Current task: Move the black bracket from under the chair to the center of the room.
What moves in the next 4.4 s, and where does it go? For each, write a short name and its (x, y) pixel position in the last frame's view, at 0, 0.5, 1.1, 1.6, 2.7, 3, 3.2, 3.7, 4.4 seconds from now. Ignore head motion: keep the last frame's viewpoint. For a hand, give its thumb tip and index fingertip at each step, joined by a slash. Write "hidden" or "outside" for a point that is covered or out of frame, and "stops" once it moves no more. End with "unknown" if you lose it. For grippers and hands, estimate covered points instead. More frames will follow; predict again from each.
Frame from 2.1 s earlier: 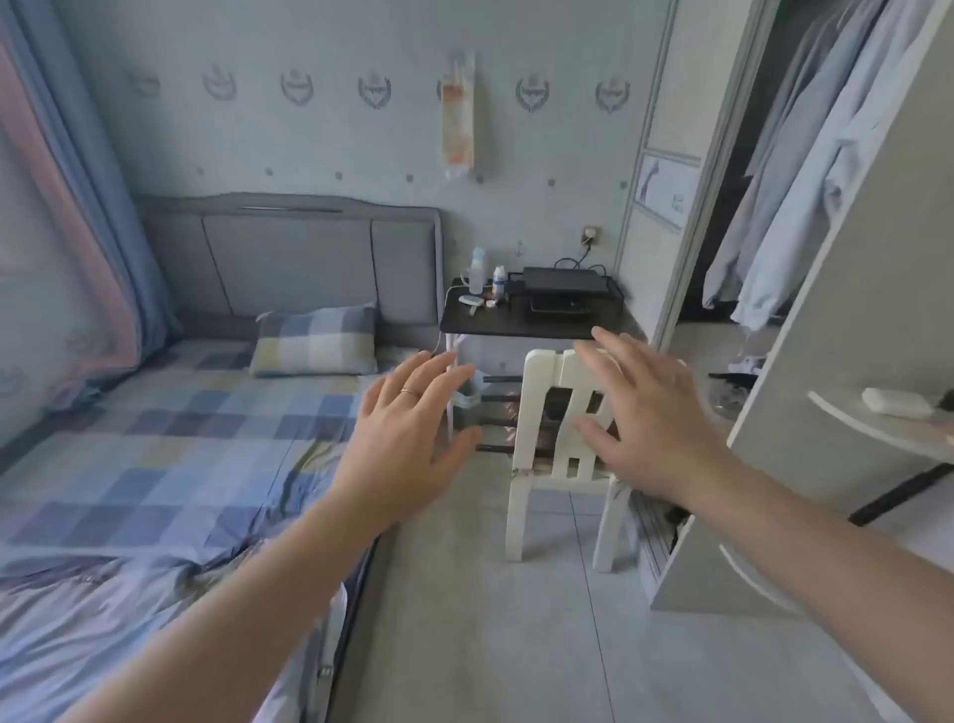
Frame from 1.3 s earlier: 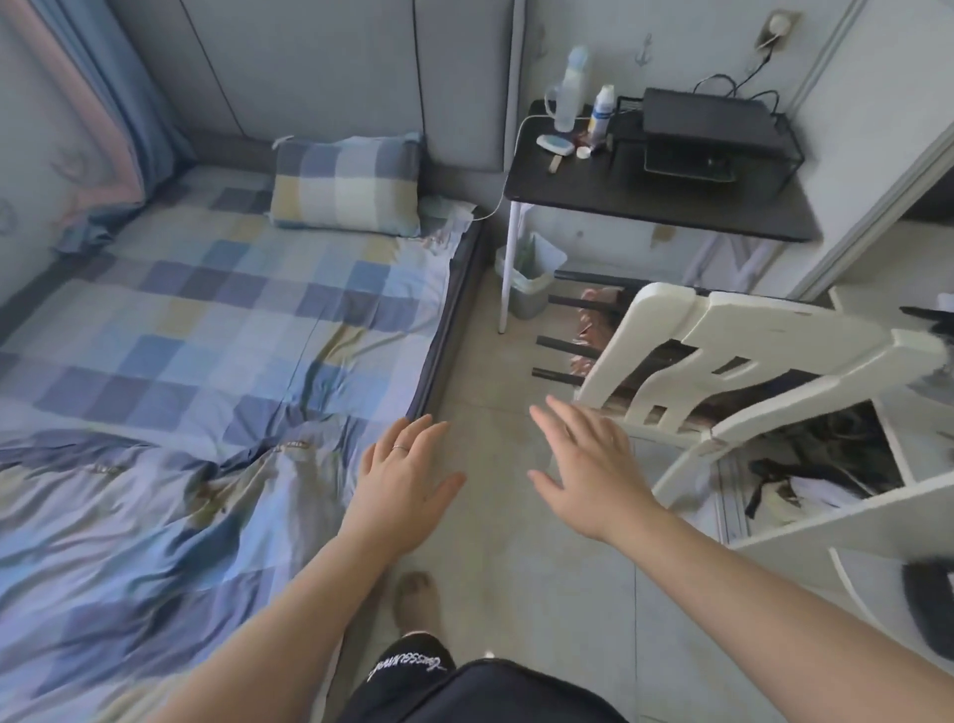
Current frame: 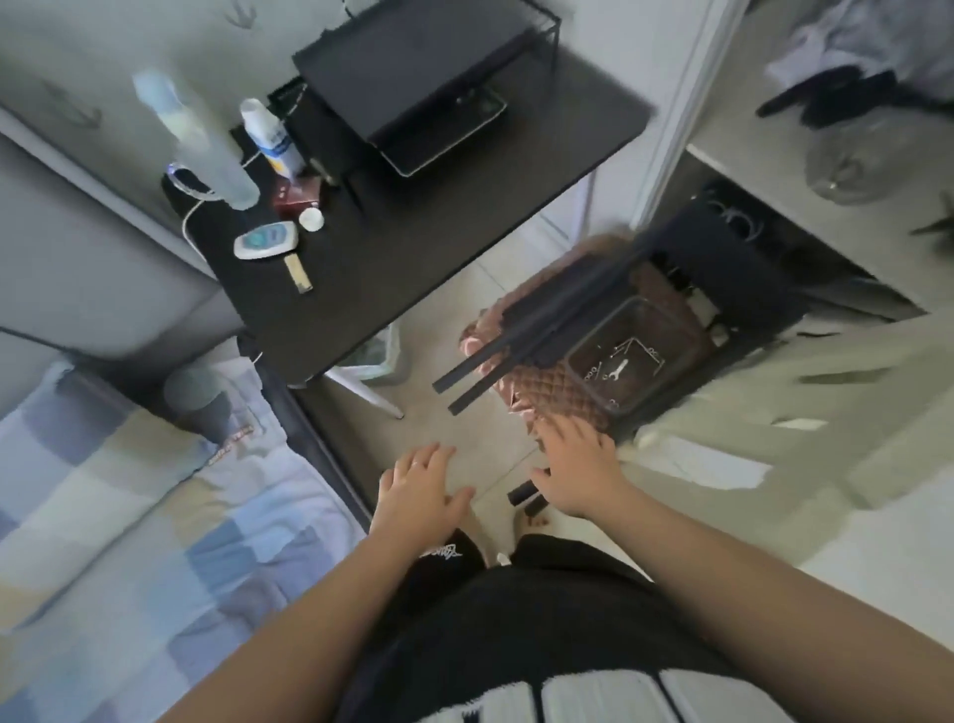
black four-legged bracket: (634, 321) (634, 321) (649, 317) (669, 287) outside hidden hidden hidden outside
left hand: (471, 481)/(452, 442) (476, 386)/(478, 362) (489, 374)/(474, 377) (503, 348)/(501, 348) (533, 237)/(506, 251) (753, 250)/(668, 268) outside/(882, 477) outside outside
right hand: (530, 461)/(536, 412) (546, 449)/(569, 445) (536, 435)/(543, 452) (561, 396)/(563, 403) (620, 300)/(569, 333) (903, 453)/(804, 527) outside outside outside

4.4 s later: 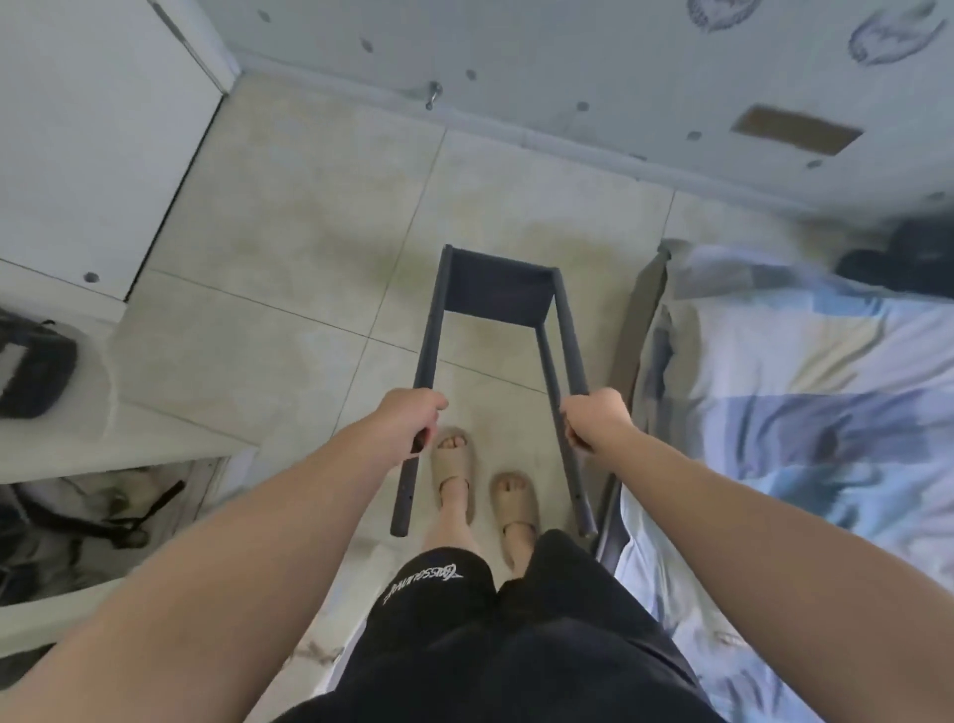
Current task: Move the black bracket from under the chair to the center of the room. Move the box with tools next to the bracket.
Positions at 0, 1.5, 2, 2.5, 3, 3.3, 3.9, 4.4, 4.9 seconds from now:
black four-legged bracket: (496, 343) (477, 330) stops
left hand: (441, 406)/(435, 418) (423, 326)/(401, 289) (326, 483)/(254, 421) outside outside outside outside outside outside
right hand: (567, 410)/(570, 413) (509, 331)/(513, 285) (423, 448)/(386, 370) outside outside outside outside outside outside

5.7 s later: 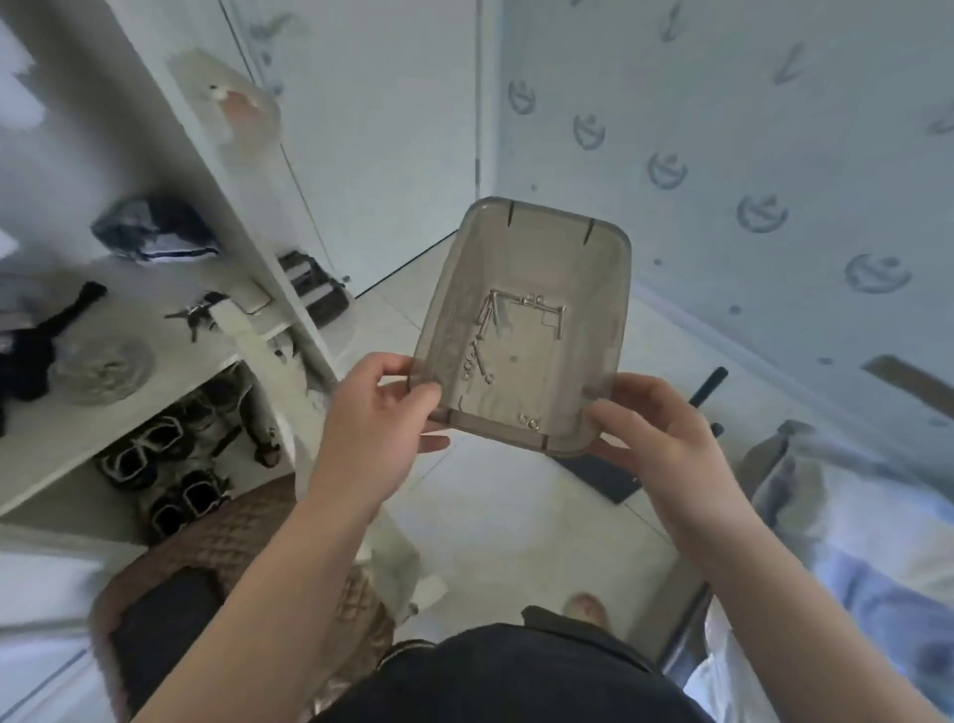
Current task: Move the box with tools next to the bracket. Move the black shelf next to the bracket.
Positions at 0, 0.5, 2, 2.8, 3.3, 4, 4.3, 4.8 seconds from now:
translucent plastic box with tools: (522, 328) (701, 460) (595, 526) stops
left hand: (426, 387)/(425, 371) (623, 436)/(637, 427) (554, 520)/(555, 520) (594, 534)/(577, 514) (648, 475)/(615, 436) (405, 489)/(345, 442) (179, 647)/(124, 601) (196, 720)/(161, 712)
right hand: (592, 405)/(595, 387) (785, 432)/(791, 411) (629, 556)/(627, 547) (650, 550)/(651, 541) (683, 497)/(673, 460) (477, 477)/(436, 430) (215, 645)/(163, 591) outside/(162, 685)

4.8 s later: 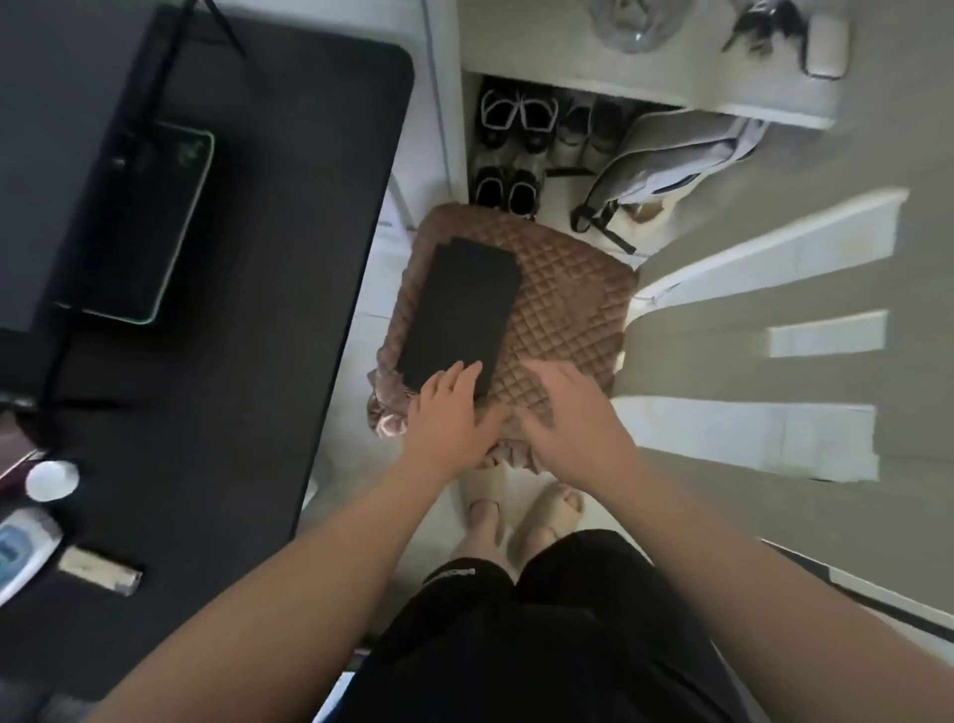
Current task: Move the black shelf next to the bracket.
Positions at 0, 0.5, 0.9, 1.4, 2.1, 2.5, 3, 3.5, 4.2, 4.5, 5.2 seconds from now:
black shelf panels with notched corners: (461, 316) (464, 314) (468, 331) (486, 403) (641, 185) outside outside outside (753, 484) (731, 458) (762, 463)
left hand: (500, 400)/(473, 360) (441, 348)/(397, 329) (443, 358)/(417, 353) (469, 413)/(460, 427) (564, 277)/(533, 250) outside outside outside/(949, 541) (717, 483)/(706, 492) (705, 477)/(703, 475) (716, 494)/(690, 476)
right hand: (518, 407)/(520, 359) (472, 383)/(495, 368) (483, 389)/(491, 379) (532, 435)/(529, 433) (695, 367)/(725, 296) outside outside outside (754, 494)/(749, 492) (738, 480)/(737, 472) (743, 491)/(750, 481)

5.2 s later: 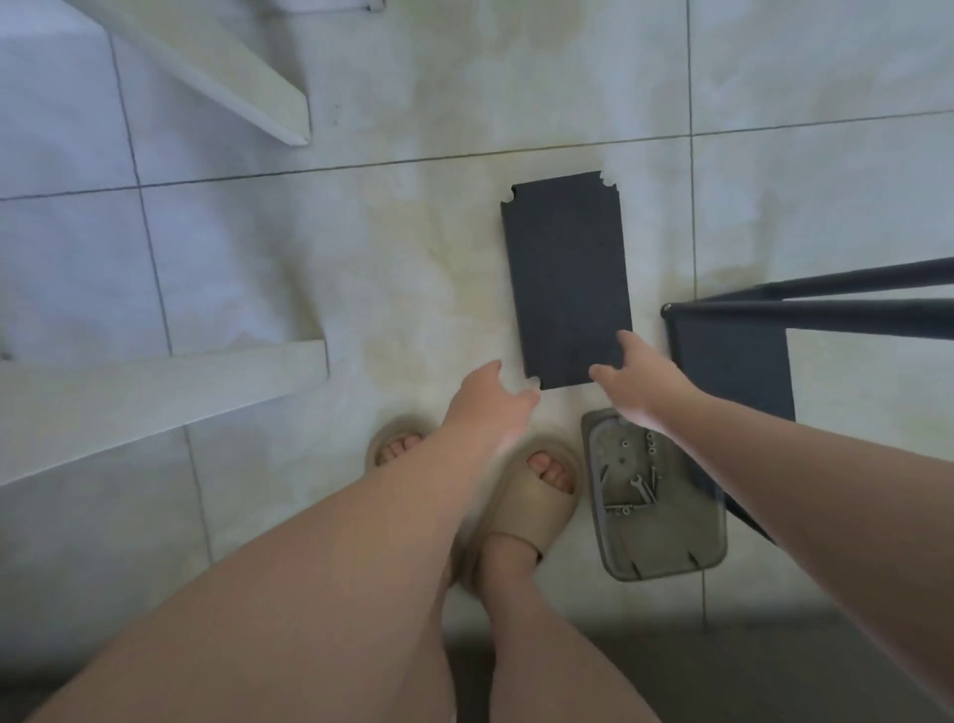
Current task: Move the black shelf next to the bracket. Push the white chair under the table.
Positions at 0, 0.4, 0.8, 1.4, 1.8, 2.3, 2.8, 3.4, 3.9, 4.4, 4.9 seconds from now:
white chair with brown cushion: (119, 328) (119, 328) (119, 328) (119, 328) (119, 328) (119, 328) outside outside outside hidden hidden
left hand: (535, 385)/(494, 356) (519, 547)/(446, 416) unknown
right hand: (597, 360)/(620, 329) (673, 501)/(676, 388) unknown

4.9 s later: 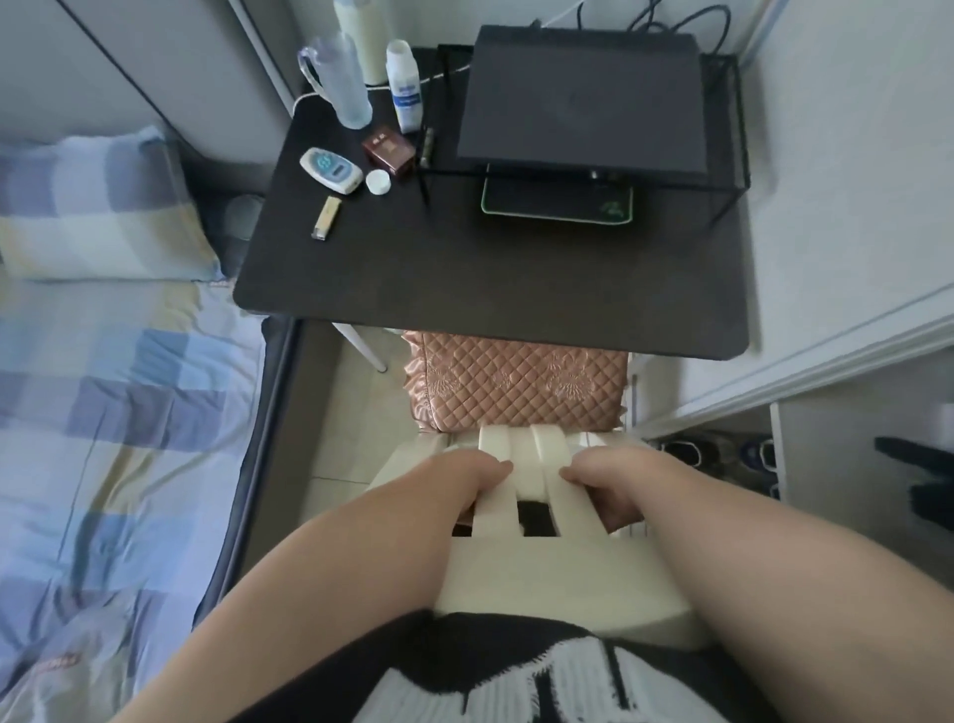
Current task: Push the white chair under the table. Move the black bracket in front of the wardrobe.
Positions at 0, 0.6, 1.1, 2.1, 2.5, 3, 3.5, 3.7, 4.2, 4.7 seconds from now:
white chair with brown cushion: (519, 425) (505, 391) (524, 406) (514, 370) (514, 370) (514, 370) (514, 370) (514, 370) (514, 370) hidden
left hand: (507, 463)/(488, 482) (491, 384)/(473, 405) (493, 360)/(481, 378) (512, 269)/(495, 274) (503, 199)/(509, 147) (526, 316)/(583, 257) (556, 637)/(664, 597) (589, 672)/(674, 662) outside outside
right hand: (567, 479)/(559, 500) (535, 388)/(530, 409) (542, 367)/(539, 386) (574, 275)/(588, 214) (549, 246)/(604, 170) (539, 398)/(632, 374) (557, 701)/outside outside outside outside

